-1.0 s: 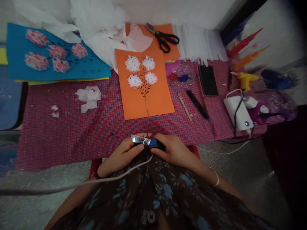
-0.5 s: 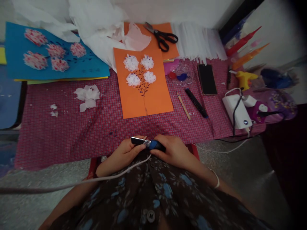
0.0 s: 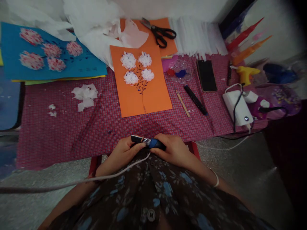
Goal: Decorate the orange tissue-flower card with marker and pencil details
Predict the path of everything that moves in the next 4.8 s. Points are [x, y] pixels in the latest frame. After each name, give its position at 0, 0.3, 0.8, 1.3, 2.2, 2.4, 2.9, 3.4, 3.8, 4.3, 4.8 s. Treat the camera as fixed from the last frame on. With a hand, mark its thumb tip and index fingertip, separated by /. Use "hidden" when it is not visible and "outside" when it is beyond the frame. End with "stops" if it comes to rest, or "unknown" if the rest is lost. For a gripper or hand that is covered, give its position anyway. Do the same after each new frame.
blue and black utility knife: [153, 143] [159, 139] [152, 140] [150, 141] [154, 144] [163, 138] [153, 140] [152, 142] [152, 144] [154, 144] [167, 134]
red pencil: [139, 141] [133, 138] [141, 132] [143, 136] [142, 141] [134, 140] [145, 134] [145, 137] [143, 140] [143, 140] [137, 142]
left hand: [146, 143]/[145, 148] [140, 137]/[135, 149] [141, 134]/[145, 138] [144, 141]/[149, 139] [147, 144]/[143, 153] [140, 140]/[133, 149] [145, 139]/[148, 144] [149, 140]/[147, 146] [148, 143]/[147, 150] [149, 142]/[147, 151] [146, 142]/[135, 151]
right hand: [151, 149]/[156, 146] [155, 145]/[158, 143] [150, 147]/[152, 143] [148, 149]/[152, 144] [151, 150]/[157, 147] [159, 142]/[162, 140] [150, 146]/[154, 143] [150, 148]/[155, 144] [150, 150]/[156, 146] [152, 149]/[157, 145] [163, 138]/[165, 137]

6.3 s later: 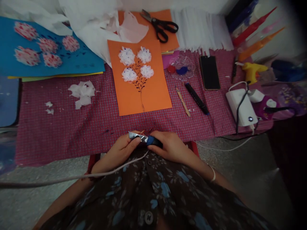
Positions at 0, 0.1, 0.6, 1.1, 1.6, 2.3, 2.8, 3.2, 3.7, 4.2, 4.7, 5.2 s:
blue and black utility knife: [150, 140] [150, 140] [151, 141] [149, 142] [150, 143] [152, 142] [163, 134] [153, 141] [151, 142] [152, 143] [158, 138] [154, 140]
red pencil: [140, 134] [140, 134] [139, 136] [142, 137] [139, 139] [140, 139] [136, 133] [141, 133] [143, 136] [139, 140] [135, 136] [134, 137]
left hand: [142, 137]/[144, 140] [142, 138]/[144, 143] [142, 139]/[144, 144] [144, 140]/[145, 146] [143, 142]/[140, 150] [145, 141]/[140, 151] [139, 137]/[137, 141] [140, 137]/[137, 146] [143, 140]/[149, 142] [142, 142]/[142, 148] [140, 138]/[133, 147] [137, 138]/[135, 145]
right hand: [148, 147]/[150, 142] [148, 147]/[151, 142] [148, 148]/[151, 143] [147, 149]/[151, 144] [148, 149]/[152, 144] [150, 148]/[153, 144] [160, 140]/[161, 136] [150, 147]/[153, 144] [149, 149]/[153, 145] [150, 150]/[154, 145] [155, 143]/[158, 140] [152, 147]/[155, 144]

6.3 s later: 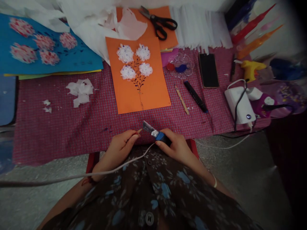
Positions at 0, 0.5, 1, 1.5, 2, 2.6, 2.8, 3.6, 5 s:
blue and black utility knife: [160, 136] [149, 139] [161, 132] [150, 140] [159, 135] [150, 139] [152, 139] [150, 139] [162, 132]
red pencil: [137, 132] [141, 136] [138, 136] [142, 137] [140, 136] [142, 136] [142, 136] [142, 136] [136, 135]
left hand: [137, 136]/[140, 140] [139, 138]/[140, 145] [140, 139]/[141, 145] [140, 139]/[142, 145] [141, 139]/[143, 145] [141, 140]/[145, 139] [141, 139]/[145, 140] [140, 139]/[140, 147] [137, 138]/[142, 140]
right hand: [157, 142]/[158, 138] [147, 146]/[150, 142] [158, 138]/[159, 136] [148, 147]/[150, 142] [156, 140]/[158, 138] [148, 145]/[150, 141] [149, 145]/[152, 141] [149, 146]/[151, 141] [158, 136]/[159, 134]

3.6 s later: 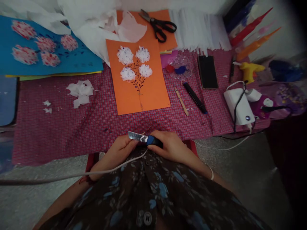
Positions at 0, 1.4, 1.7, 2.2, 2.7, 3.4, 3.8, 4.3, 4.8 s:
blue and black utility knife: [150, 140] [162, 132] [155, 138] [153, 136] [153, 137] [150, 138] stops
red pencil: [141, 137] [136, 135] [134, 129] [137, 126] [135, 131] [140, 134] [139, 133] stops
left hand: [140, 139]/[140, 147] [137, 139]/[142, 140] [136, 135]/[141, 125] [137, 131]/[143, 123] [140, 135]/[133, 149] [141, 139]/[145, 132] [141, 136]/[144, 133] [139, 136]/[143, 132] [141, 135]/[141, 138]
right hand: [148, 146]/[150, 142] [158, 137]/[159, 135] [152, 145]/[155, 142] [150, 143]/[152, 139] [150, 143]/[152, 139] [147, 144]/[149, 140] [148, 144]/[152, 141] stops

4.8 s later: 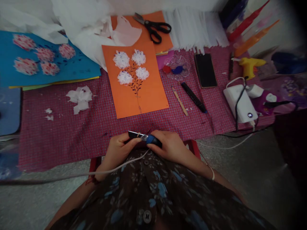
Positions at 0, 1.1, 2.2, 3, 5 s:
blue and black utility knife: [150, 139] [158, 130] [155, 137] [175, 128] [223, 68]
red pencil: [137, 135] [136, 130] [136, 132] [140, 119] [180, 78]
left hand: [140, 138]/[140, 141] [140, 135]/[140, 135] [137, 135]/[144, 127] [135, 123]/[141, 123] [155, 80]/[172, 82]
right hand: [148, 145]/[152, 141] [155, 135]/[156, 132] [151, 144]/[156, 142] [171, 134]/[172, 129] [172, 71]/[158, 72]

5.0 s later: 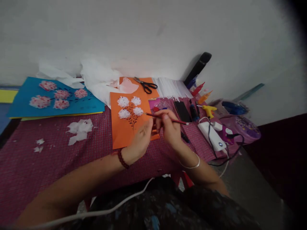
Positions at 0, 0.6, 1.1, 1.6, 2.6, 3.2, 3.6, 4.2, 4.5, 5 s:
red pencil: [167, 118] [162, 119] [160, 115] [160, 120] [159, 122] [159, 121] [161, 121] [162, 124] stops
left hand: [151, 119]/[162, 120] [154, 156]/[151, 145] [157, 155]/[153, 145] [151, 150]/[151, 141] [151, 147]/[151, 138] stops
right hand: [162, 114]/[153, 114] [162, 114]/[160, 118] [155, 113]/[154, 117] [151, 121]/[149, 121] [150, 122]/[148, 123] [151, 121]/[149, 123] [151, 120]/[150, 122] [152, 123]/[149, 124] stops

